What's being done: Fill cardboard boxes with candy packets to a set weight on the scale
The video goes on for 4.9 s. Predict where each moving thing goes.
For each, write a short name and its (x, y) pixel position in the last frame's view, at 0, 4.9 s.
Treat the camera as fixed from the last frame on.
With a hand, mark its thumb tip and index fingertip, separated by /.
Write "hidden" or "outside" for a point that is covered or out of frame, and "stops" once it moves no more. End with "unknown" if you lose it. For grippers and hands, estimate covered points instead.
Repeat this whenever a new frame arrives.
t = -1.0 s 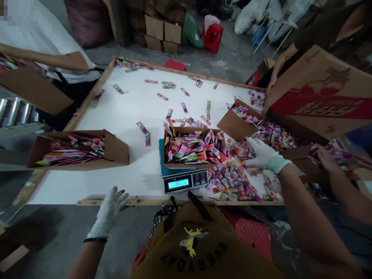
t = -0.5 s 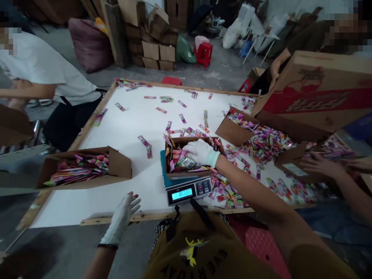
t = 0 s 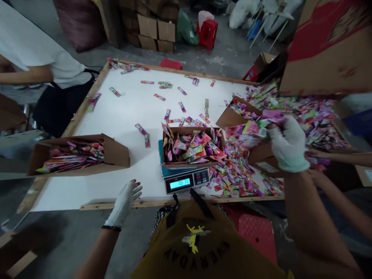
left hand: (134, 184)/(136, 181) (173, 137)/(164, 124)
right hand: (265, 127)/(266, 127) (199, 158)/(200, 134)

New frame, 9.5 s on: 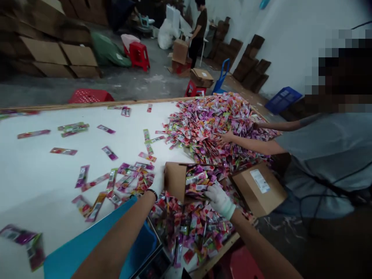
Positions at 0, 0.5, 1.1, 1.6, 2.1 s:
cardboard box of candy packets: (189, 184) (119, 249) outside stops
right hand: (210, 197)/(204, 197) outside outside outside/(74, 273) (184, 219)/(178, 210)

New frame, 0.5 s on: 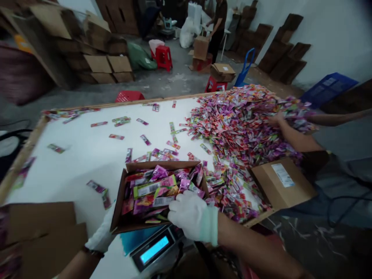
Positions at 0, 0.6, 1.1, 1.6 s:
cardboard box of candy packets: (160, 195) (143, 213) stops
right hand: (175, 225)/(174, 223) (168, 220)/(165, 190) (151, 225)/(140, 198) (204, 187)/(199, 181)

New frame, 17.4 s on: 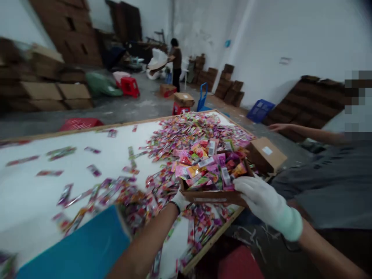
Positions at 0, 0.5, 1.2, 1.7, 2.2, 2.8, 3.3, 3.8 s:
cardboard box of candy packets: (214, 177) (74, 261) outside stops
right hand: (244, 190)/(233, 190) (123, 259)/(117, 266) (135, 233)/(131, 210) (138, 234)/(134, 211) (163, 210)/(158, 201) (157, 221)/(158, 217) (129, 218)/(129, 215) (134, 227)/(138, 212)

